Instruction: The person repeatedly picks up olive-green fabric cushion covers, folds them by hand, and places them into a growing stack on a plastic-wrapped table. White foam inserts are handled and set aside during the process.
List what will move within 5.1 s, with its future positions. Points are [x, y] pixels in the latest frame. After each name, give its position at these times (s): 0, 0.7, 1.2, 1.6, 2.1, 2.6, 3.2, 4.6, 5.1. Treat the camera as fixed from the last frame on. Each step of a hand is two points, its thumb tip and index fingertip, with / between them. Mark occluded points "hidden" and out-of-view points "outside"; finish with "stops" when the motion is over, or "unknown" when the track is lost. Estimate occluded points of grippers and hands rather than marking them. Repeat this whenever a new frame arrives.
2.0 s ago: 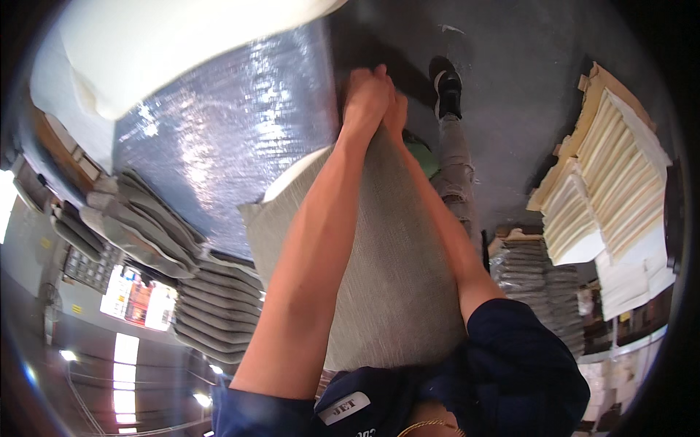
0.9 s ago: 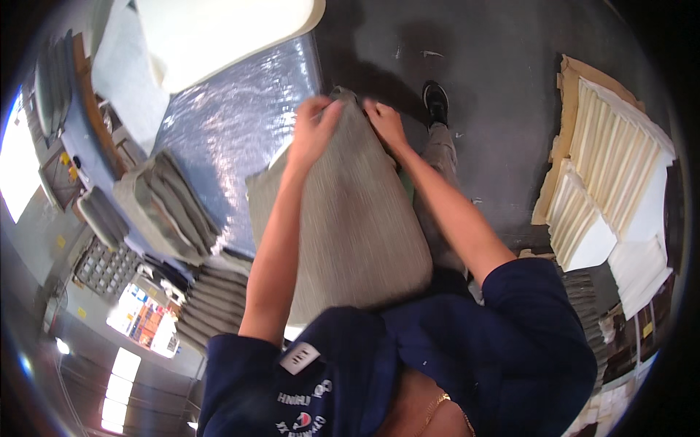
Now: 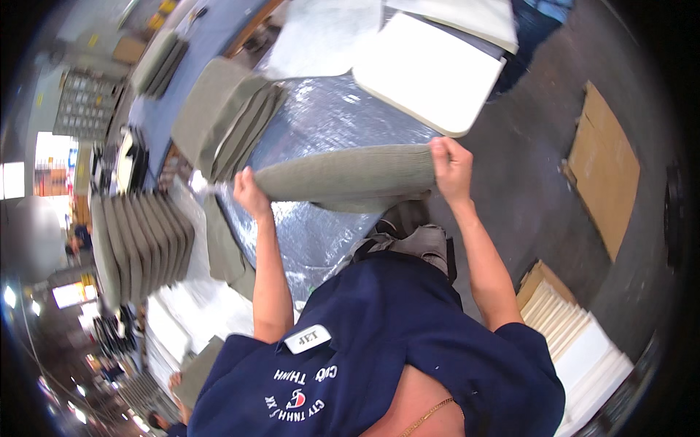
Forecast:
olive-green covered cushion: [345, 177] [284, 188] [274, 196] [274, 185] [273, 202] [310, 178] [299, 174] [287, 189] [283, 183]
left hand: [243, 169]/[252, 180] [224, 136]/[225, 136] [270, 212]/[273, 196] [310, 206]/[264, 202] [297, 219]/[252, 190] [244, 107]/[259, 102] [270, 103]/[269, 98] [337, 246]/[293, 211] [287, 247]/[257, 230]
right hand: [434, 141]/[434, 150] [353, 213]/[362, 216] [291, 207]/[286, 183] [311, 195]/[300, 180] [308, 172]/[299, 156] [234, 100]/[239, 93] [282, 97]/[274, 99] [238, 107]/[247, 115] [260, 83]/[275, 96]

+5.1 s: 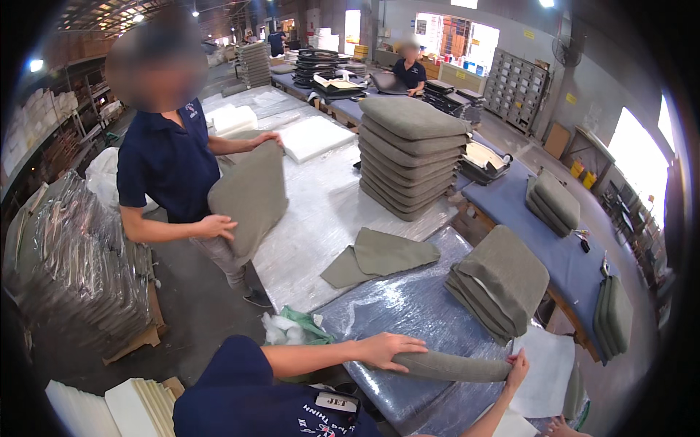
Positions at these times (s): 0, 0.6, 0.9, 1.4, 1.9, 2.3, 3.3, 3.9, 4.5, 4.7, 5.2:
olive-green covered cushion: [448, 366] [420, 395] [419, 390] [436, 393] [439, 392] [385, 420] [348, 394] [349, 402] [349, 402] [350, 400] [341, 398]
left hand: [403, 371]/[426, 351] [408, 367]/[426, 346] [401, 361]/[418, 338] [423, 360]/[444, 339] [426, 357]/[448, 339] [339, 354]/[378, 350] [374, 433]/[376, 423] outside/[376, 430] outside/[377, 432] outside/[373, 433] [375, 432]/[374, 432]
right hand: [525, 349]/[510, 355] [494, 432]/[482, 426] [478, 436]/[475, 429] [487, 424]/[487, 421] outside/[479, 433] outside [371, 418]/[376, 415] [365, 423]/[373, 421] [369, 421]/[371, 417] [367, 418]/[369, 416] [367, 427]/[363, 421]

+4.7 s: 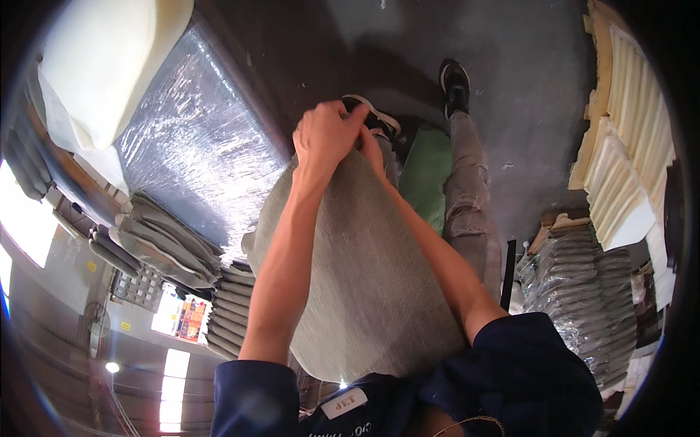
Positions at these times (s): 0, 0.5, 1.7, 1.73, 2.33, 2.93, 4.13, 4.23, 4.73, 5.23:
olive-green covered cushion: [355, 268] [369, 259] [379, 253] [376, 250] [334, 252] [223, 328] [185, 315] [190, 319] [181, 300] [180, 327]
left hand: [359, 106]/[342, 124] [342, 102]/[343, 100] [339, 71]/[338, 93] [338, 69]/[337, 91] [239, 206]/[232, 192] [286, 309]/[292, 284] [116, 302]/[116, 278] [117, 301]/[120, 280] [124, 322]/[127, 290] [162, 330]/[161, 301]
right hand: [349, 125]/[346, 117] [354, 114]/[358, 123] [354, 90]/[354, 106] [354, 91]/[354, 106] [406, 215]/[408, 168] [82, 369]/[75, 321] [104, 303]/[101, 287] [104, 295]/[102, 284] [141, 252]/[148, 236] [140, 344]/[127, 322]

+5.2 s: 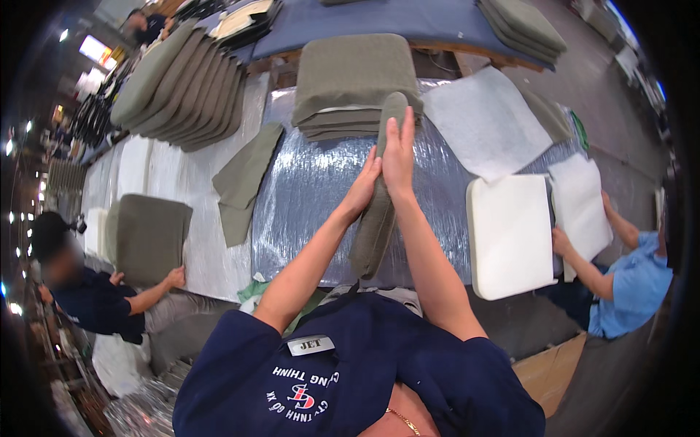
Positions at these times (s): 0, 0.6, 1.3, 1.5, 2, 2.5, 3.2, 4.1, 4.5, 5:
olive-green covered cushion: [380, 197] [351, 206] [366, 192] [367, 190] [370, 180] [365, 193] [355, 240] [346, 241] [397, 231] [370, 252]
left hand: [379, 157]/[378, 148] [337, 143]/[336, 135] [347, 185]/[361, 183] [350, 201]/[353, 187] [377, 234]/[347, 215] [365, 238]/[333, 210] [398, 146]/[377, 151] [395, 169]/[391, 136] [422, 168]/[424, 164] [436, 187]/[435, 195]
right hand: [395, 121]/[406, 108] [343, 112]/[353, 101] [380, 211]/[381, 196] [384, 208]/[381, 190] [380, 151]/[380, 137] [338, 106]/[338, 102] [384, 116]/[366, 142] [394, 131]/[376, 137] [451, 139]/[431, 125] [413, 211]/[412, 200]

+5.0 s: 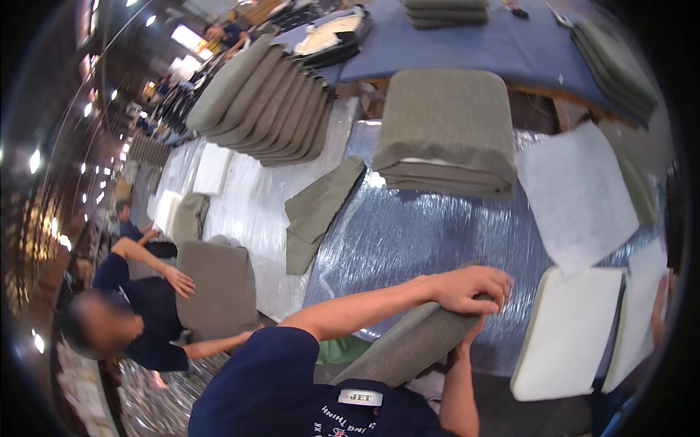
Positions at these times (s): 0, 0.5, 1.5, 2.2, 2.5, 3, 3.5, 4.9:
olive-green covered cushion: [410, 344] [416, 347] [424, 332] [414, 327] [443, 327] [434, 318] [412, 301] [444, 316]
left hand: [495, 308]/[493, 310] [527, 283]/[519, 276] [481, 264]/[495, 238] [420, 290]/[428, 278] [447, 284]/[469, 274] [435, 211]/[453, 209] [412, 239]/[385, 210] [410, 321]/[424, 296]
right hand: [474, 302]/[477, 287] [500, 281]/[490, 264] [475, 265]/[482, 252] [459, 295]/[467, 277] [493, 285]/[487, 263] [435, 186]/[448, 159] [432, 248]/[435, 224] [469, 297]/[461, 278]

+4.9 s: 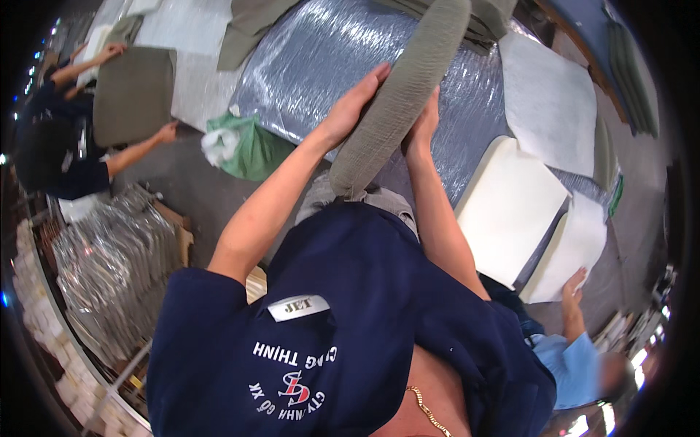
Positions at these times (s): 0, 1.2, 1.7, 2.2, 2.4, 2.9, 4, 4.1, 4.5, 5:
olive-green covered cushion: [401, 96] [412, 71] [405, 54] [379, 91] [381, 91] [339, 66] [357, 71] [357, 67] [340, 70] [332, 76]
left hand: [370, 79]/[386, 68] outside [433, 78]/[375, 9] [356, 45]/[375, 27] [362, 75]/[392, 70] [326, 79]/[315, 64] [324, 102]/[298, 63] [299, 89]/[302, 79] [271, 107]/[280, 99] [285, 121]/[256, 83]
right hand: [433, 85]/[423, 74] [496, 14]/outside [446, 8]/outside [414, 54]/[423, 31] [403, 97]/[414, 63] [350, 88]/[356, 58] [316, 112]/[337, 81] [295, 125]/[325, 75] [291, 126]/[293, 92] [302, 135]/[301, 102]

